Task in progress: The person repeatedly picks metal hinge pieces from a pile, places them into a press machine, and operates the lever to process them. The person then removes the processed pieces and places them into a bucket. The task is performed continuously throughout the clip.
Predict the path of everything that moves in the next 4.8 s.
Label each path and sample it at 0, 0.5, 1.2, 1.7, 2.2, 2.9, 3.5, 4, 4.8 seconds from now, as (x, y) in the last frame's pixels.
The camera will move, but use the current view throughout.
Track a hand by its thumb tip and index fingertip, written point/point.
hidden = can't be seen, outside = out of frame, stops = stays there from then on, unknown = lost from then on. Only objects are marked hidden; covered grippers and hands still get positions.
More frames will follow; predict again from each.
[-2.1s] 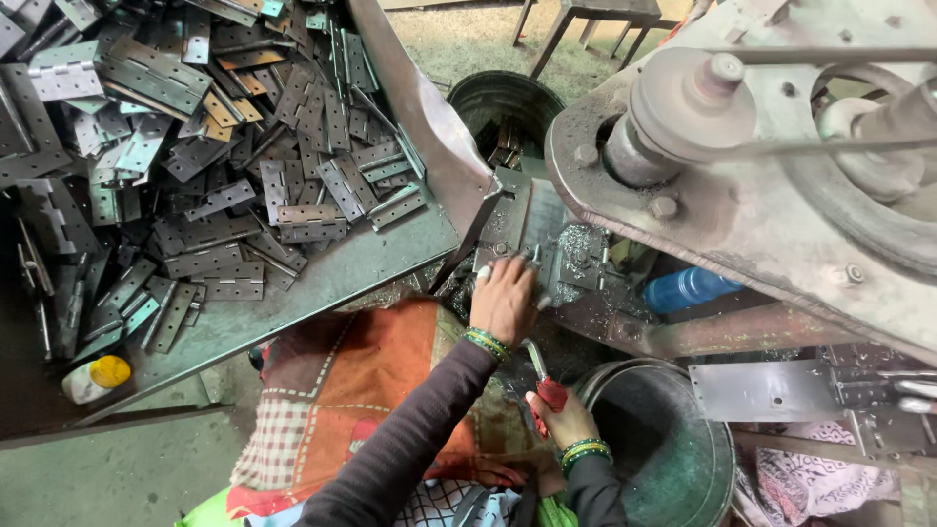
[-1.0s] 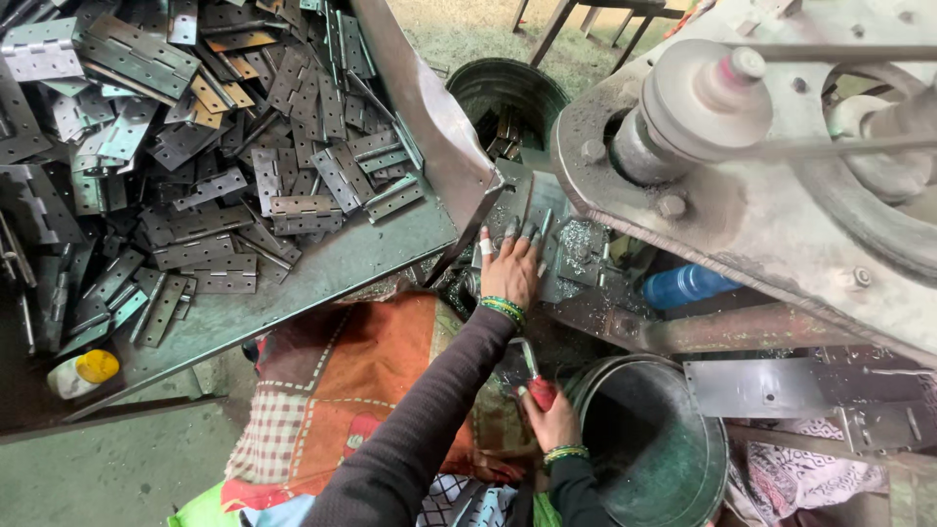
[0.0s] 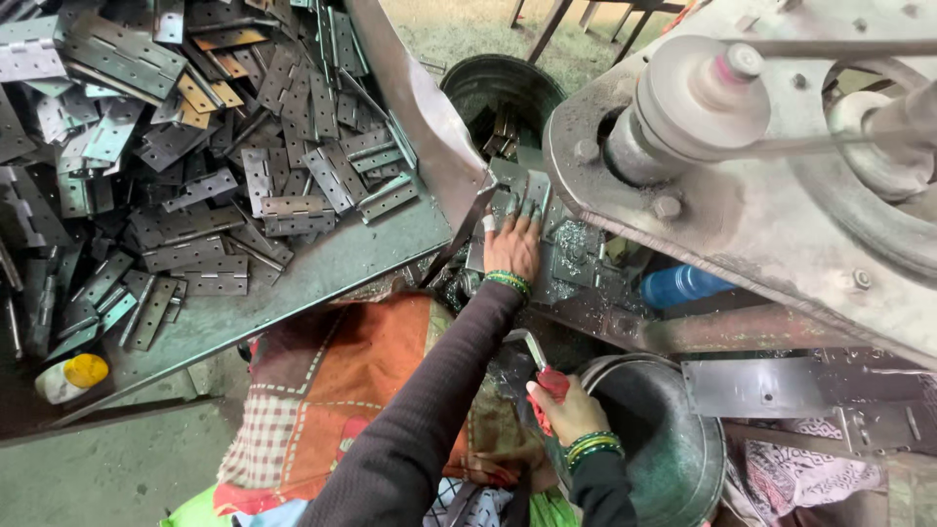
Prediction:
steel hinge: hidden hidden (546, 299) (529, 267) (531, 246) (537, 236) (538, 222) (536, 195) (537, 200)
left hand: (527, 238)/(534, 211) (543, 238)/(533, 206) (533, 297)/(537, 284) (540, 297)/(532, 262) (533, 285)/(528, 253) (521, 271)/(526, 249) (528, 265)/(530, 245) (532, 243)/(531, 220) (537, 258)/(536, 236)
right hand: (534, 389)/(550, 394) (528, 390)/(549, 393) (524, 381)/(533, 381) (527, 382)/(550, 382) (519, 390)/(542, 383) stops

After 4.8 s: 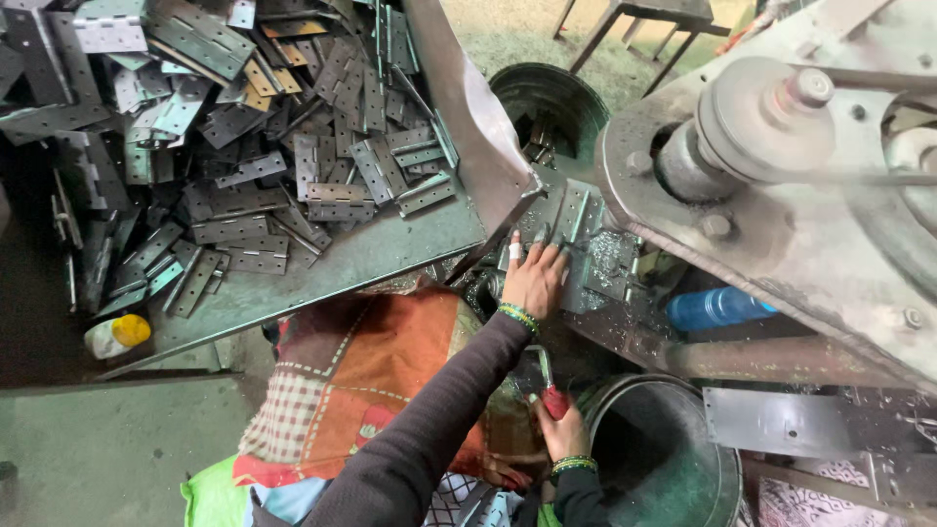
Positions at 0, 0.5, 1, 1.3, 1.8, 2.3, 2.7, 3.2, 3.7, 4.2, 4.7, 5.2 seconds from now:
red-handled crank lever: (553, 397) (565, 384) (566, 383) (564, 386) (559, 385) (555, 386) (554, 390) (570, 382) (570, 385) (554, 394) stops
steel hinge: (335, 192) (329, 195) (324, 198) (329, 216) (360, 229) (481, 250) (550, 282) (559, 258) (564, 254) (561, 252) (561, 252) (563, 244)
steel hinge: (340, 212) (337, 218) (335, 223) (334, 226) (360, 234) (476, 263) hidden hidden hidden hidden hidden hidden
left hand: (563, 269)/(565, 246) (365, 227)/(341, 186) (342, 195)/(340, 181) (355, 224)/(338, 199) (349, 232)/(346, 216) (483, 265)/(478, 245) (565, 328)/(563, 282) (559, 293)/(554, 258) (552, 289)/(555, 263) (544, 286)/(550, 264) (544, 285)/(551, 259) (549, 276)/(554, 251)
right hand: (536, 399)/(553, 398) (547, 391)/(563, 405) (546, 389)/(560, 396) (545, 392)/(554, 404) (540, 391)/(556, 400) (536, 393)/(556, 403) (533, 397)/(544, 419) (554, 388)/(581, 394) (552, 391)/(573, 402) (534, 397)/(551, 399) (532, 402)/(552, 396) (541, 393)/(568, 392)

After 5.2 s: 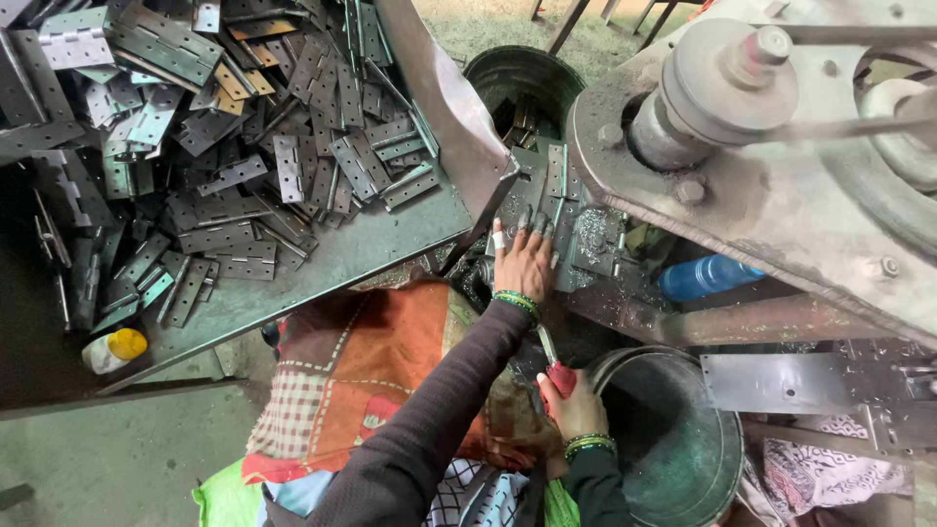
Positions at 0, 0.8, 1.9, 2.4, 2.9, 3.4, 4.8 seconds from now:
left hand: (541, 258)/(545, 233) (546, 254)/(547, 236) (544, 241)/(553, 216) (540, 239)/(547, 215) (539, 243)/(545, 219) stops

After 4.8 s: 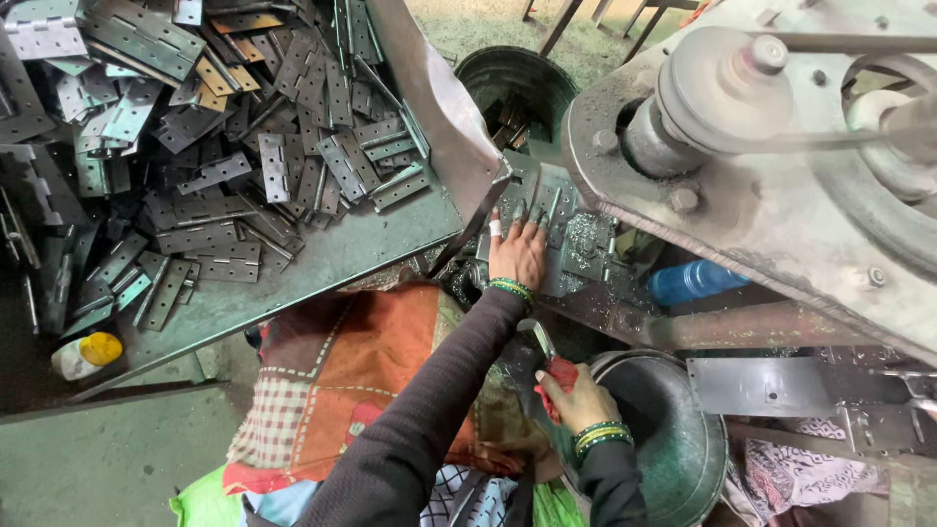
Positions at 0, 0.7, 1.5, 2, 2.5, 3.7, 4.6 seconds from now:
steel hinge: (548, 211) (545, 190) hidden hidden hidden hidden hidden
steel hinge: hidden hidden (547, 284) (543, 255) (543, 249) (546, 221) (551, 196)
left hand: (532, 244)/(539, 224) (540, 234)/(544, 217) (519, 305)/(529, 280) (562, 282)/(556, 261) (545, 284)/(532, 245) (532, 259)/(537, 236) (539, 243)/(539, 220)
right hand: (542, 379)/(567, 387) (531, 383)/(554, 378) (536, 373)/(565, 376) (535, 373)/(567, 375) (545, 367)/(579, 370) (542, 378)/(566, 383) (525, 380)/(544, 376)

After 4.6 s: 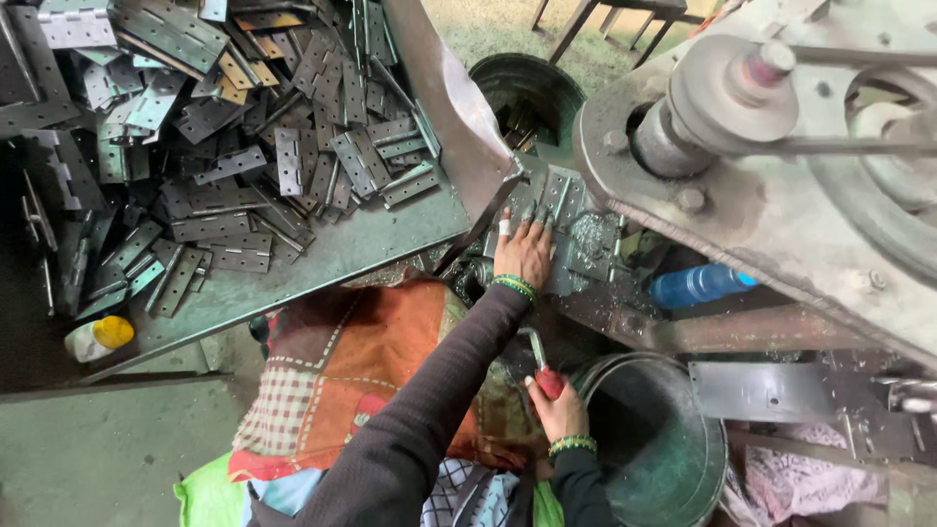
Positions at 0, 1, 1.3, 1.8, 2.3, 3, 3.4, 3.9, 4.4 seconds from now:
steel hinge: hidden hidden hidden hidden hidden (375, 191) (410, 226) (413, 235) (405, 223)
left hand: (544, 246)/(544, 224) (546, 251)/(550, 223) (525, 275)/(534, 251) (401, 210)/(371, 154) (385, 248)/(377, 211) (376, 198)/(367, 175) (414, 229)/(391, 202) (407, 245)/(403, 235) (401, 232)/(399, 220)
right hand: (526, 382)/(545, 379) (536, 383)/(553, 397) (538, 379)/(560, 382) (535, 384)/(556, 385) (536, 384)/(555, 390) (533, 380)/(558, 381) stops

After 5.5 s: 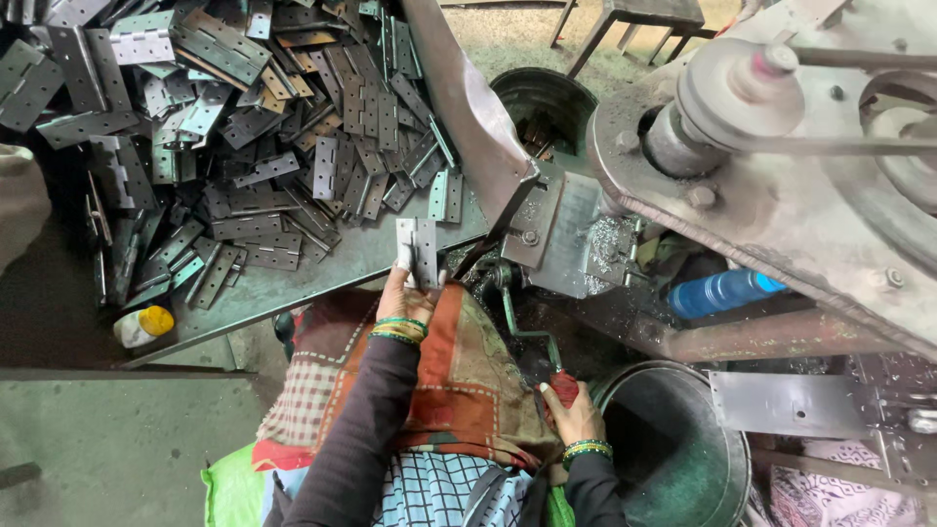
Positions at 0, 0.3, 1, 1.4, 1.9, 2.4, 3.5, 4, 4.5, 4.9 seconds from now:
steel hinge: (417, 252) (444, 255) (533, 259) (539, 257) (524, 260) (526, 260) (543, 271) (554, 263) (565, 251) (569, 242)
left hand: (405, 263)/(409, 253) (444, 281)/(440, 251) (512, 277)/(488, 266) (513, 278)/(509, 279) (505, 288)/(509, 285) (506, 284)/(508, 285) (520, 293)/(519, 291) (551, 294)/(548, 269) (554, 276)/(560, 255) (557, 268)/(561, 253)
right hand: (544, 387)/(572, 386) (544, 388)/(572, 386) (547, 389)/(573, 386) (547, 391)/(571, 390) (546, 391)/(568, 388) (544, 393)/(567, 390) (544, 391)/(567, 386) (542, 391)/(553, 406) (544, 393)/(570, 387) (563, 390)/(586, 397)

